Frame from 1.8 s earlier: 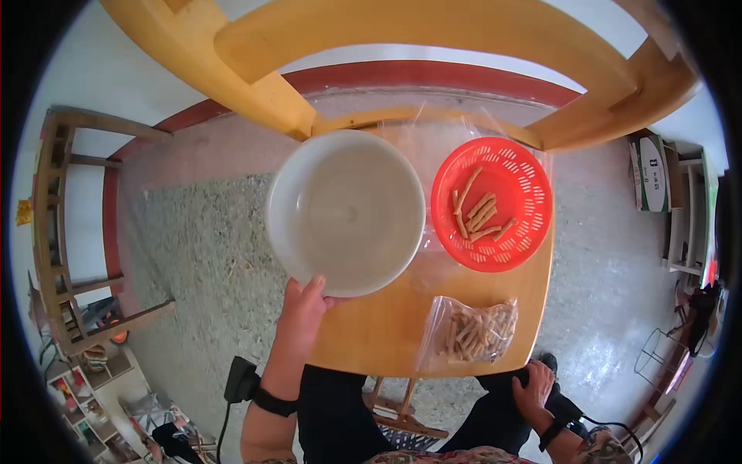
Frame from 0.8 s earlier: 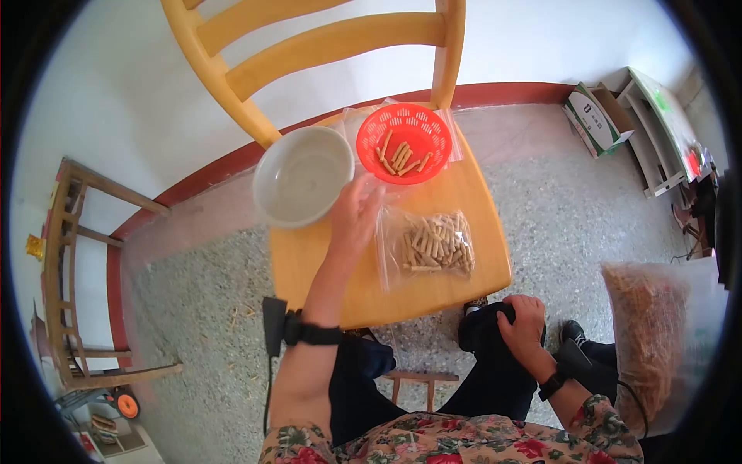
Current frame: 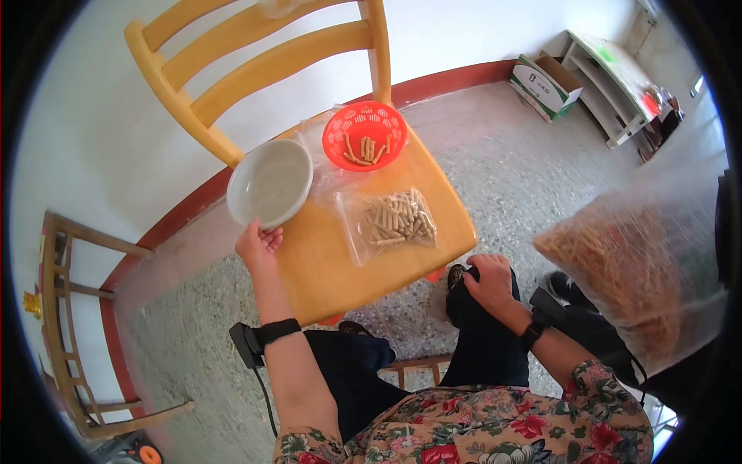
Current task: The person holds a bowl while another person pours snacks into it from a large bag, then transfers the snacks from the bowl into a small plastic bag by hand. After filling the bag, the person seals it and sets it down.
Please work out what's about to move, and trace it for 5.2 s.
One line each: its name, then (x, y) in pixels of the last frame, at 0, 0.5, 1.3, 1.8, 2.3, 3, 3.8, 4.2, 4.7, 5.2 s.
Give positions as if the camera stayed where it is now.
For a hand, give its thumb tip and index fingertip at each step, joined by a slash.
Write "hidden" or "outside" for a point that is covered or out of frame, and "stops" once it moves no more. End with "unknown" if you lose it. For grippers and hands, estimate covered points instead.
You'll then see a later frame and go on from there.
grey bowl: (270, 183) (308, 169) (440, 125) (466, 121) (436, 137) stops
left hand: (255, 219)/(262, 224) (268, 226)/(279, 223) (381, 157)/(390, 163) (395, 146)/(407, 161) (374, 153)/(377, 134) (372, 170)/(365, 143) (373, 172)/(366, 141) (373, 173)/(363, 142) (377, 188)/(367, 152) (381, 175)/(362, 138)
right hand: (468, 273)/(472, 265) (464, 278)/(468, 268) (489, 238)/(479, 211) (547, 149)/(518, 128) (517, 140)/(490, 136) (513, 147)/(487, 138) (515, 146)/(487, 136) (514, 145)/(486, 135) (512, 162)/(487, 144) (518, 148)/(492, 140)

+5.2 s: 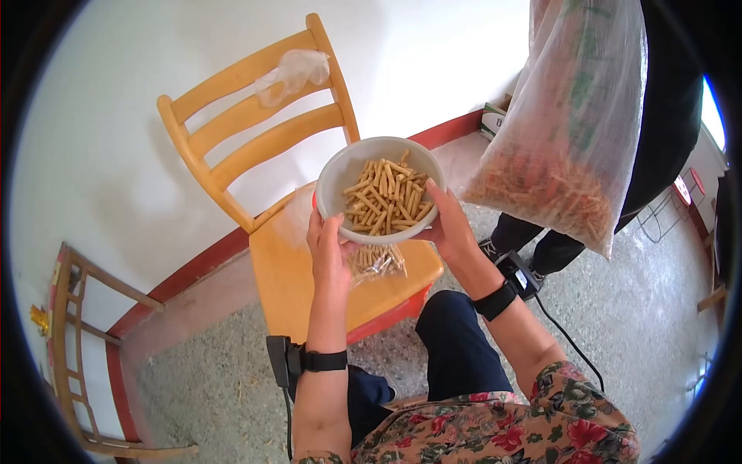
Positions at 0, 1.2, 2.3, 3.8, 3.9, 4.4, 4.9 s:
grey bowl: (380, 190) (383, 190) (383, 189) (380, 196) (379, 197) (339, 213) (283, 251)
left hand: (338, 215)/(329, 194) (340, 214)/(337, 194) (342, 213)/(337, 194) (338, 221)/(334, 202) (339, 224)/(332, 204) (303, 248)/(297, 229) (260, 285)/(253, 268)
right hand: (431, 183)/(421, 183) (432, 182)/(423, 181) (437, 179)/(422, 179) (428, 185)/(417, 183) (427, 186)/(415, 185) (374, 201)/(372, 194) (301, 248)/(305, 228)

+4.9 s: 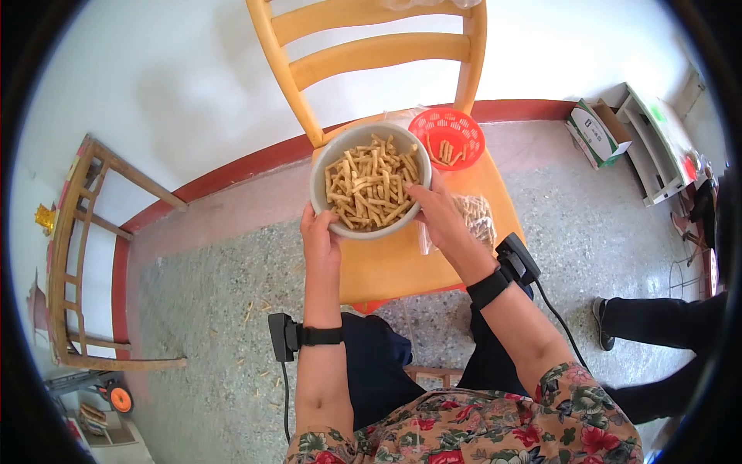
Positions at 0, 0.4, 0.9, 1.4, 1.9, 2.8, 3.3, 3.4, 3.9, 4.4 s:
left hand: (331, 215)/(324, 191) (325, 217)/(323, 201) (324, 210)/(322, 203) (375, 252)/(375, 246) (401, 313)/(400, 312) (370, 180)/(373, 172) (368, 182)/(363, 169) (372, 175)/(368, 163) (395, 161)/(391, 156) (428, 216)/(429, 224)
right hand: (407, 185)/(413, 162) (391, 190)/(393, 175) (436, 205)/(437, 184) (519, 296)/(527, 276) (517, 309)/(526, 292) (515, 190)/(518, 178) (490, 199)/(491, 182) (490, 198)/(492, 182) (494, 196)/(494, 183) (499, 195)/(497, 184)

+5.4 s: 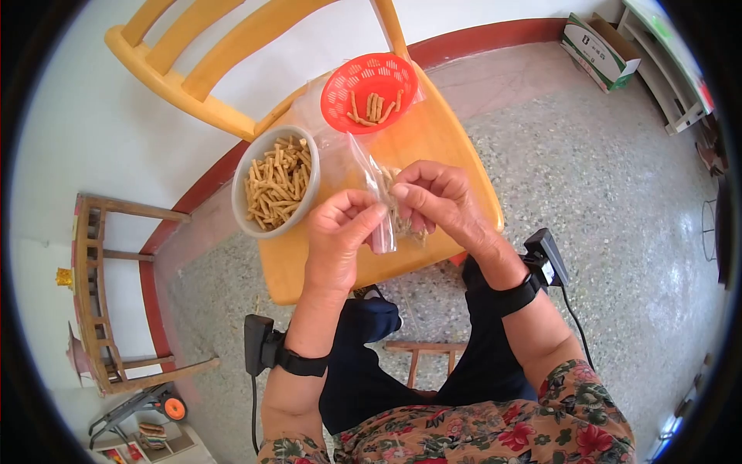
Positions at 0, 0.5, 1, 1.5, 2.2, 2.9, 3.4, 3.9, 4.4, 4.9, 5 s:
small clear zip bag of snacks: (388, 197) (382, 203) (374, 204) (369, 202) (364, 201) (366, 204) (365, 204) (362, 202) (360, 203) stops
tan snack stick: hidden hidden hidden hidden (250, 183) (320, 190) hidden hidden hidden hidden hidden
tan snack stick: hidden hidden hidden hidden hidden hidden hidden hidden (270, 142) (291, 182) (307, 187)
left hand: (381, 205)/(378, 206) (392, 211)/(388, 218) (350, 215)/(350, 222) (251, 191)/(251, 193) (241, 185)/(247, 178) (316, 192)/(309, 169) (341, 196)/(333, 175) (290, 158)/(285, 148) (256, 149)/(260, 142) (264, 181)/(275, 172) (281, 185)/(291, 176)
right hand: (401, 187)/(398, 194) (381, 192)/(385, 203) (383, 180)/(384, 194) (379, 179)/(380, 193) (371, 181)/(372, 195) (372, 182)/(373, 196) (372, 182)/(373, 196) (374, 182)/(373, 193) (371, 182)/(373, 195) (368, 186)/(368, 199) (367, 186)/(368, 198)

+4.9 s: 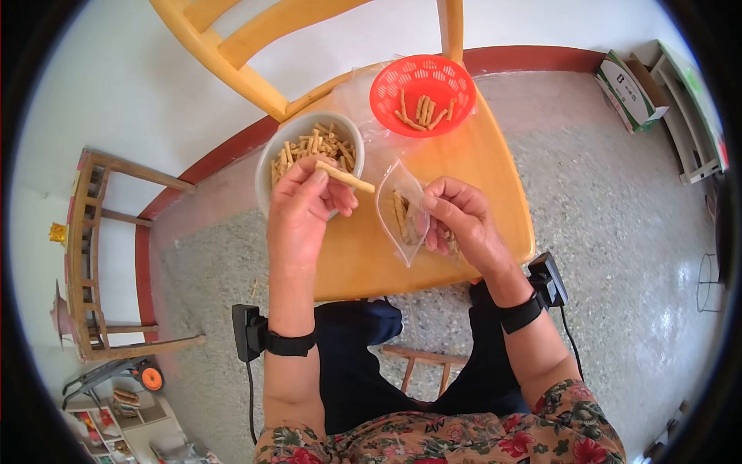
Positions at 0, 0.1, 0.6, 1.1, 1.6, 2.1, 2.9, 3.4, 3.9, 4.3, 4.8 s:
tan snack stick: (345, 177) (366, 187) hidden hidden hidden hidden hidden hidden hidden hidden hidden
tan snack stick: hidden hidden hidden hidden hidden hidden (276, 171) (382, 197) (400, 205) hidden hidden
left hand: (316, 172)/(328, 163) (337, 180)/(348, 171) (398, 203)/(390, 201) (323, 179)/(318, 180) (335, 144)/(337, 130) (324, 170)/(325, 165) (273, 183)/(281, 167) (382, 217)/(374, 211) (396, 223)/(390, 224) (398, 239)/(394, 239) (325, 164)/(324, 153)

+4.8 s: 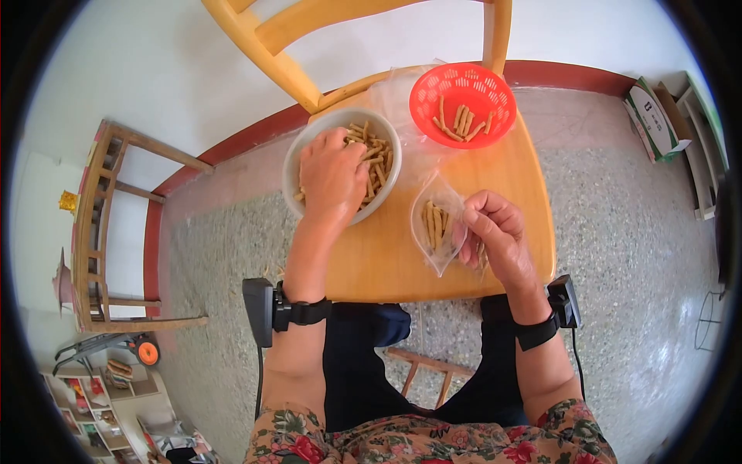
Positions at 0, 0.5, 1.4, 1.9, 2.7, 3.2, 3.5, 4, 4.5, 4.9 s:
tan snack stick: hidden (371, 158) (316, 177) (332, 165) (390, 201) hidden hidden hidden hidden hidden
left hand: (361, 164)/(361, 153) (364, 167)/(362, 155) (302, 172)/(331, 163) (333, 163)/(344, 160) (393, 207)/(384, 172) (432, 231)/(427, 200) (389, 212)/(385, 193) (350, 198)/(350, 189) (358, 195)/(363, 184) (362, 192)/(368, 186)

